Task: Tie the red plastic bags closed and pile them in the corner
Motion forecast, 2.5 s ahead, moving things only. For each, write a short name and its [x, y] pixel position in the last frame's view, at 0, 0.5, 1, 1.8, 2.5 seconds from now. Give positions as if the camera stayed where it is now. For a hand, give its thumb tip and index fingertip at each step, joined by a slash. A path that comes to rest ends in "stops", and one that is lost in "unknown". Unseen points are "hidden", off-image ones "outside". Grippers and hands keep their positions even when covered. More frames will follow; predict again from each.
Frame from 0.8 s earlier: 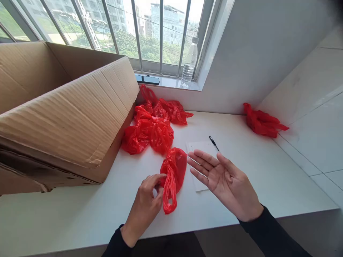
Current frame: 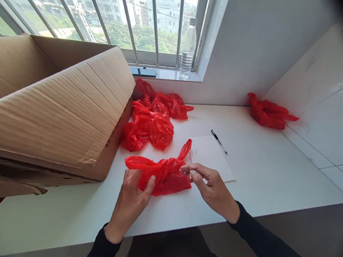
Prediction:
red plastic bag: [166, 178] [168, 180] [176, 183] [174, 181] [173, 194]
left hand: [153, 176]/[153, 174] [148, 179]/[151, 174] [164, 177]/[168, 172] [144, 172]/[147, 163] [138, 186]/[144, 191]
right hand: [190, 171]/[179, 167] [188, 167]/[184, 167] [187, 175]/[185, 176] [213, 163]/[212, 166] [221, 189]/[225, 186]

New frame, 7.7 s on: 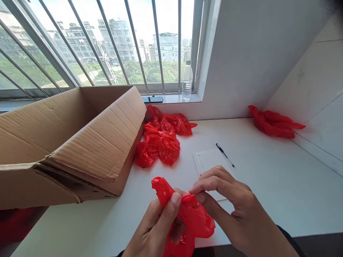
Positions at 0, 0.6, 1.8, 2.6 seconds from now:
red plastic bag: [186, 220] [176, 220] [180, 218] [182, 215]
left hand: [175, 195]/[184, 201] [178, 194]/[184, 202] [167, 203]/[177, 185] [160, 219]/[161, 194]
right hand: [202, 198]/[192, 200] [187, 219]/[178, 199] [186, 189]/[183, 190] [202, 186]/[201, 184]

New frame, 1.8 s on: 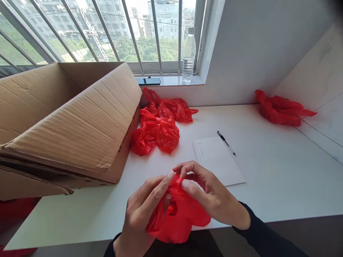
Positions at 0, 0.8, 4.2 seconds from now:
red plastic bag: [178, 213] [179, 203] [187, 127]
left hand: [164, 195]/[175, 178] [157, 208]/[158, 183] [146, 156]/[147, 148]
right hand: [185, 181]/[182, 182] [202, 176]/[201, 173] [190, 132]/[194, 122]

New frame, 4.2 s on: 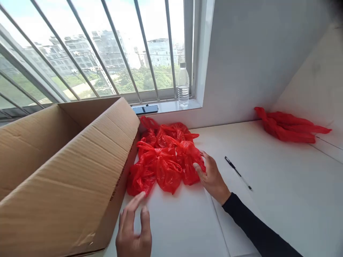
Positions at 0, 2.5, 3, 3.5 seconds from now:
red plastic bag: [192, 163] [171, 161] stops

